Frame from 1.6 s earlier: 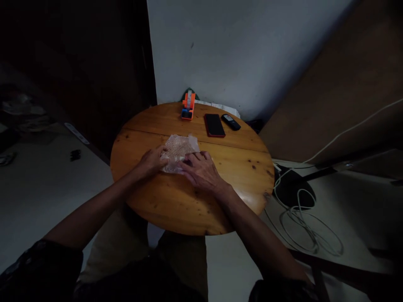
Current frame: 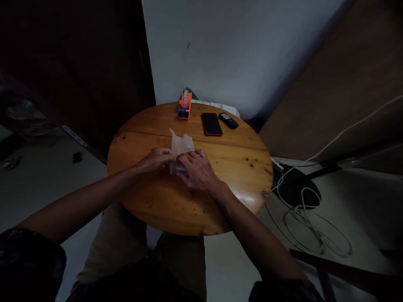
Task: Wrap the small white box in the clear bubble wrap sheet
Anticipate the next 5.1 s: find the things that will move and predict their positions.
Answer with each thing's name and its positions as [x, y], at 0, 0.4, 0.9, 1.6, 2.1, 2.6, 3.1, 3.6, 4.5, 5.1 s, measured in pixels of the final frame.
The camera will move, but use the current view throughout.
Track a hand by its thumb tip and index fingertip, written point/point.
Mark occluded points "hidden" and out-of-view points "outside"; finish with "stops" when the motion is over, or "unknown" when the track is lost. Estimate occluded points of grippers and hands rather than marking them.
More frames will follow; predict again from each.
clear bubble wrap sheet: [181, 149] [181, 150] [186, 156] [188, 154] [189, 156] [185, 153] stops
small white box: [178, 165] [181, 165] [184, 165] [186, 164] [187, 165] hidden hidden hidden [183, 162] [183, 164]
left hand: [175, 159]/[173, 159] [179, 167]/[180, 167] [180, 168]/[186, 163] [180, 167]/[185, 168] [181, 167]/[186, 169] [181, 167]/[192, 164] [182, 167]/[192, 148] [179, 161]/[181, 153] [183, 167]/[182, 159] [186, 164]/[188, 161]
right hand: [177, 172]/[175, 160] [183, 171]/[179, 156] [192, 165]/[192, 149] [201, 166]/[203, 163] [201, 168]/[209, 154] [189, 160]/[195, 150] [185, 162]/[186, 152] [186, 169]/[181, 150] [194, 155]/[191, 142] [191, 158]/[183, 147]

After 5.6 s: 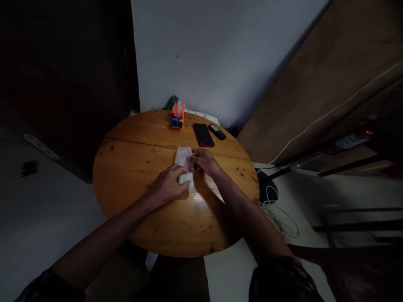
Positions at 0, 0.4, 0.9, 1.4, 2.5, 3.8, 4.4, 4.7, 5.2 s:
clear bubble wrap sheet: [184, 166] [188, 165] [185, 181] [185, 187] [185, 176] [182, 176] stops
small white box: [184, 178] [184, 180] [184, 183] [185, 188] [185, 178] [182, 176] stops
left hand: [186, 182]/[189, 175] [185, 181]/[188, 174] [183, 181]/[184, 162] [179, 186]/[189, 173] [185, 171]/[180, 154] [184, 169]/[179, 151] [181, 168]/[180, 157] [180, 168]/[179, 167] [179, 167]/[179, 166]
right hand: [184, 156]/[189, 152] [190, 159]/[193, 160] [194, 186]/[188, 184] [192, 187]/[185, 183] [185, 175]/[185, 162] [185, 165]/[184, 158] [185, 174]/[178, 165] [187, 176]/[178, 166] [181, 182]/[176, 164]

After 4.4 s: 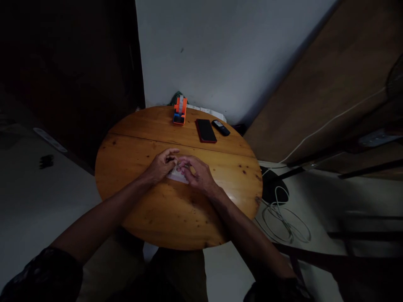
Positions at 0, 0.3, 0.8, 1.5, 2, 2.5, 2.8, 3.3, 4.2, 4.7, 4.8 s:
left hand: [180, 162]/[180, 152] [179, 162]/[179, 161] [178, 161]/[178, 160] [180, 168]/[180, 154] [178, 175]/[182, 152] [179, 175]/[181, 151] [180, 174]/[181, 150] [180, 174]/[180, 150] [170, 161]/[171, 148] [173, 164]/[175, 152] [173, 164]/[175, 152]
right hand: [183, 168]/[176, 160] [186, 170]/[176, 160] [180, 176]/[174, 158] [179, 176]/[174, 157] [178, 176]/[174, 158] [181, 177]/[179, 154] [183, 175]/[179, 155] [182, 175]/[179, 154] [179, 183]/[176, 164] [182, 170]/[180, 171] [184, 167]/[182, 170]

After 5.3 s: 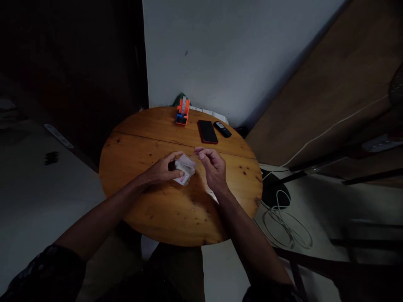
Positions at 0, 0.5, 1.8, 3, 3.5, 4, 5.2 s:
clear bubble wrap sheet: [185, 169] [184, 163] [184, 167] [184, 163] [185, 162] [182, 161] hidden
small white box: [183, 174] [182, 169] [176, 180] [178, 172] stops
left hand: [184, 175]/[185, 154] [184, 171]/[180, 146] [174, 154]/[178, 153] [161, 152]/[160, 148] [172, 148]/[169, 140] [162, 140]/[161, 136] unknown
right hand: [200, 154]/[199, 156] [190, 160]/[193, 149] [200, 154]/[199, 159] [208, 151]/[210, 154] [209, 151]/[207, 153] [208, 151]/[206, 152] [181, 178]/[179, 159]

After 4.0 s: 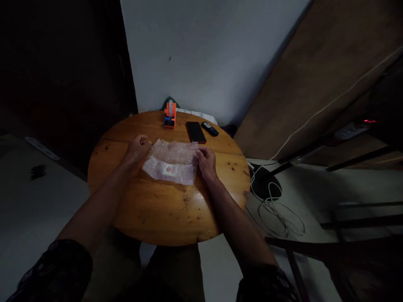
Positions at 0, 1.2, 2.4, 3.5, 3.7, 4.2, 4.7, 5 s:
clear bubble wrap sheet: [172, 162] hidden [167, 172] stops
small white box: [169, 170] [169, 171] [207, 167] [207, 167] [207, 167] [183, 159] [167, 168] [167, 169]
right hand: [196, 150]/[195, 151] [170, 179]/[168, 160] [170, 171]/[169, 160] [177, 166]/[176, 156] [194, 165]/[194, 152] [189, 167]/[189, 151] [174, 176]/[171, 159] [174, 175]/[171, 161]

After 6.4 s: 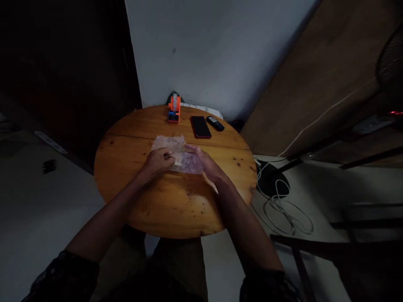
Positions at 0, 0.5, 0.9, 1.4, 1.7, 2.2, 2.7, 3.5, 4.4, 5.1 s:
clear bubble wrap sheet: [178, 156] [178, 159] [177, 159] [177, 160] [178, 160] [176, 159] [172, 156] [167, 157] [169, 156] [177, 155]
small white box: [179, 161] [178, 165] [177, 165] [176, 166] [176, 166] [176, 167] [172, 169] [167, 168] [169, 168] hidden
left hand: [172, 159]/[172, 161] [173, 163]/[171, 164] [175, 163]/[170, 165] [172, 163]/[169, 165] [172, 163]/[173, 160] [173, 163]/[174, 161] [170, 162]/[170, 158] [158, 152]/[157, 154] [155, 162]/[151, 162] [173, 162]/[171, 162]
right hand: [193, 148]/[182, 147] [184, 163]/[188, 166] [182, 163]/[187, 165] [182, 161]/[188, 165] [182, 160]/[192, 164] [187, 161]/[182, 160] [173, 173]/[172, 165] [171, 173]/[169, 162] [172, 172]/[166, 161] [176, 172]/[172, 162]

